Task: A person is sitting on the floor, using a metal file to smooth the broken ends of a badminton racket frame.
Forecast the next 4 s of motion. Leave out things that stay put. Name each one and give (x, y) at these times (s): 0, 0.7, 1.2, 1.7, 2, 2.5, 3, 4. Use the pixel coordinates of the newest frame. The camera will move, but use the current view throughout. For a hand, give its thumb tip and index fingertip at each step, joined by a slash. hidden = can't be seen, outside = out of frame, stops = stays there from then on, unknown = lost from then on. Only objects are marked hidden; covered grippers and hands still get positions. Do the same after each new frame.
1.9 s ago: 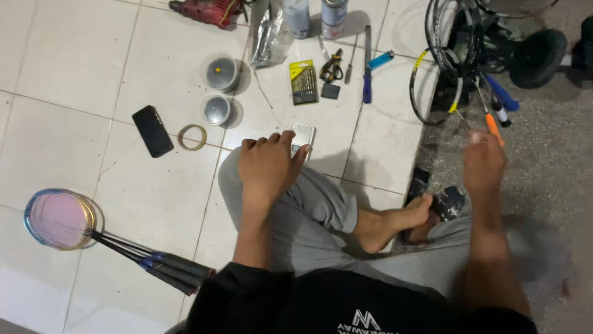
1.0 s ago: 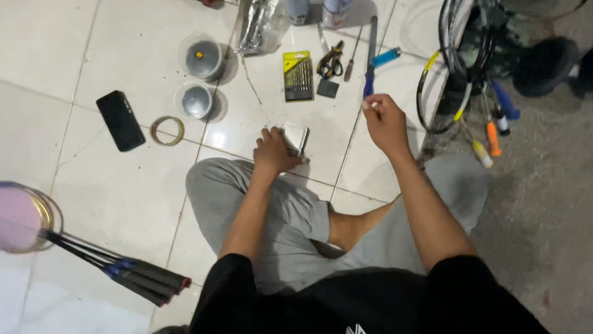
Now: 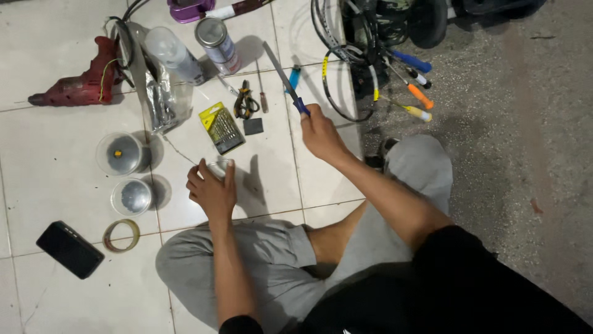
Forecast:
flat metal file with blue handle: (287, 83) (412, 64) (550, 72) (547, 74) (540, 76) (521, 70) (468, 55) (396, 47)
unstrung black and yellow badminton racket: (369, 91) (373, 93) (416, 139) (408, 146) (407, 144) (403, 150) (402, 152) (371, 143)
left hand: (233, 167)/(204, 166) (341, 88)/(348, 81) (422, 164)/(401, 142) (433, 186)/(392, 162) (433, 186)/(398, 164) (426, 175)/(442, 161) (410, 193)/(414, 184) (356, 177)/(360, 168)
right hand: (305, 122)/(305, 123) (398, 113)/(390, 120) (487, 126)/(480, 134) (493, 130)/(476, 129) (491, 131)/(474, 129) (475, 121)/(463, 129) (438, 106)/(420, 120) (391, 96)/(379, 109)

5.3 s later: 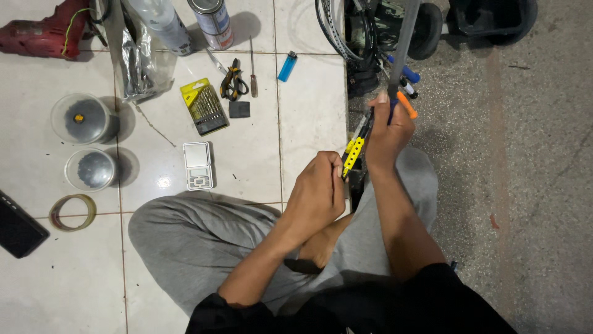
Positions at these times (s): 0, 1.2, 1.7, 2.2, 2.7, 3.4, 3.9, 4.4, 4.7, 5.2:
flat metal file with blue handle: (402, 50) (398, 50) (392, 51) (416, 52) (503, 69) (490, 98) (479, 88) (432, 30) (428, 57) (408, 104)
unstrung black and yellow badminton racket: (356, 148) (353, 147) (346, 147) (357, 147) (380, 154) (395, 163) (382, 140) (416, 141) (404, 172) (393, 178)
left hand: (338, 173)/(340, 174) (338, 166)/(338, 168) (330, 170)/(330, 166) (355, 181)/(340, 153) (372, 188)/(352, 184) (372, 197)/(369, 195) (320, 166)/(328, 169) (301, 135)/(305, 129) (318, 125)/(322, 122) (338, 137)/(335, 131)
right hand: (385, 99)/(370, 112) (384, 98)/(370, 110) (380, 99)/(368, 111) (397, 94)/(382, 107) (458, 124)/(441, 133) (459, 138)/(435, 154) (440, 130)/(436, 126) (429, 71)/(442, 90) (433, 112)/(436, 134) (411, 142)/(409, 153)

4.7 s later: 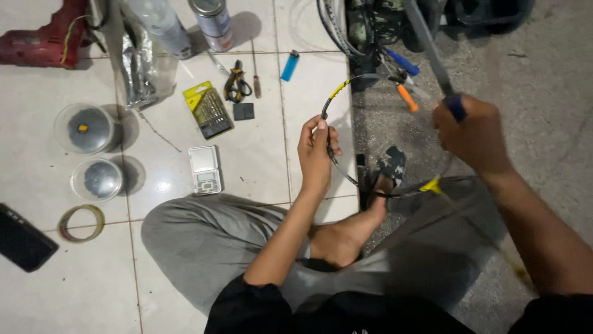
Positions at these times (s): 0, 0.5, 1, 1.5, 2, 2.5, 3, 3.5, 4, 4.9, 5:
flat metal file with blue handle: (433, 56) (410, 100) (411, 97) (369, 129) (347, 118) (370, 125) (337, 110) (362, 129) (370, 106) (400, 85) (407, 79)
unstrung black and yellow badminton racket: (412, 172) (399, 176) (399, 158) (394, 150) (387, 139) (386, 142) (387, 139) (389, 142) (388, 141) (396, 154) (401, 161)
left hand: (324, 128)/(327, 124) (342, 137)/(338, 131) (348, 131)/(344, 133) (350, 127)/(343, 123) (348, 122)/(342, 118) (348, 122)/(342, 120) (347, 121)/(342, 116) (348, 122)/(342, 119) (347, 121)/(342, 117) (350, 122)/(344, 120) (352, 125)/(346, 123)
right hand: (440, 110)/(443, 133) (414, 139)/(413, 150) (425, 124)/(432, 136) (396, 149)/(381, 136) (372, 137)/(355, 126) (400, 148)/(382, 133) (362, 125)/(344, 117) (383, 146)/(368, 136) (393, 130)/(382, 117) (390, 106)/(395, 118) (400, 103)/(407, 117)

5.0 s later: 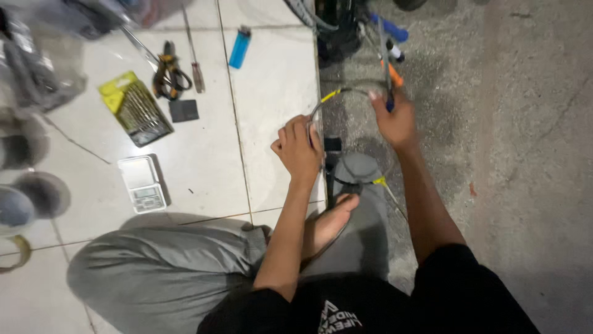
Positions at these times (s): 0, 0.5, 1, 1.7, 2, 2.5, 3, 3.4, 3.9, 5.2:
flat metal file with blue handle: (385, 65) outside outside outside (574, 250) (470, 283) (486, 255) (509, 294) (470, 265) (467, 269)
unstrung black and yellow badminton racket: (371, 169) (452, 199) (583, 288) (586, 294) (518, 267) (502, 272) (501, 265) (503, 268) (509, 268) (511, 266)
left hand: (314, 128)/(308, 124) (375, 177)/(383, 191) (592, 319)/(533, 309) outside (575, 296)/(590, 294) (491, 273)/(469, 262) (474, 257)/(465, 257) (478, 265)/(467, 266) (481, 265)/(459, 257) (481, 265)/(456, 261)
right hand: (375, 96)/(383, 112) (514, 177)/(523, 191) outside (583, 292)/(572, 304) (517, 259)/(509, 266) (437, 326)/(440, 314) (463, 296)/(488, 281) outside/(505, 324) (449, 313)/(472, 294) (451, 330)/(469, 306)

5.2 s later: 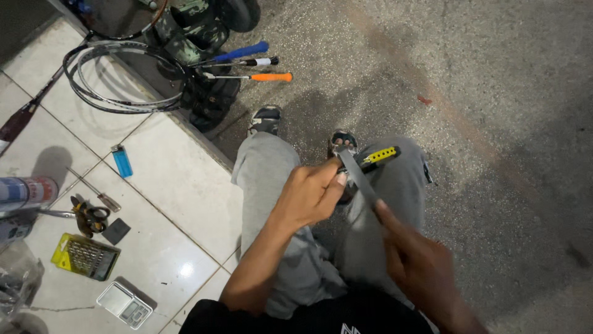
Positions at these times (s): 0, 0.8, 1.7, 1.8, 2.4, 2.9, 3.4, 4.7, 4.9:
flat metal file with blue handle: (363, 186) (348, 158) (381, 214) (375, 197) (407, 222) (367, 158) (364, 196) (430, 128) (437, 130)
unstrung black and yellow badminton racket: (365, 163) (366, 161) (373, 174) (373, 173) (379, 183) (380, 184) (372, 184) (370, 186) (385, 184)
left hand: (343, 181)/(328, 191) (343, 178)/(332, 191) (361, 199)/(348, 201) (363, 200)/(348, 204) (359, 200)/(348, 202) (364, 205)/(345, 209) (357, 204)/(336, 209) (381, 215)/(359, 195) (390, 207)/(395, 194)
right hand: (391, 242)/(381, 213) (366, 198)/(356, 171) (388, 278)/(398, 240) (396, 255)/(391, 224) (409, 275)/(413, 247) (383, 212)/(380, 178) (380, 252)/(375, 223) (394, 166)/(399, 184) (398, 164)/(404, 185)

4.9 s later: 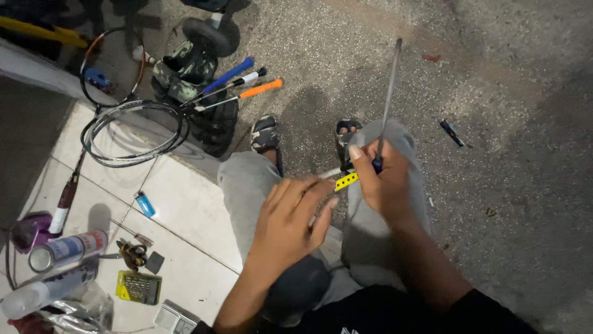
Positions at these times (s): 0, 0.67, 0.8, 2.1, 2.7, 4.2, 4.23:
flat metal file with blue handle: (387, 106) (392, 109) (392, 109) (362, 211) (371, 169) (327, 179) (322, 173)
unstrung black and yellow badminton racket: (337, 179) (342, 179) (340, 179) (321, 181) (324, 173) (331, 187) (332, 187)
left hand: (335, 204)/(336, 190) (331, 193)/(330, 189) (329, 189)/(325, 189) (312, 206)/(295, 216) (317, 197)/(305, 204) (326, 213)/(315, 222) (328, 214)/(316, 222)
right hand: (356, 152)/(371, 172) (359, 157)/(374, 170) (358, 154)/(369, 173) (395, 280)/(379, 238) (390, 236)/(384, 192) (359, 242)/(343, 197) (357, 236)/(340, 191)

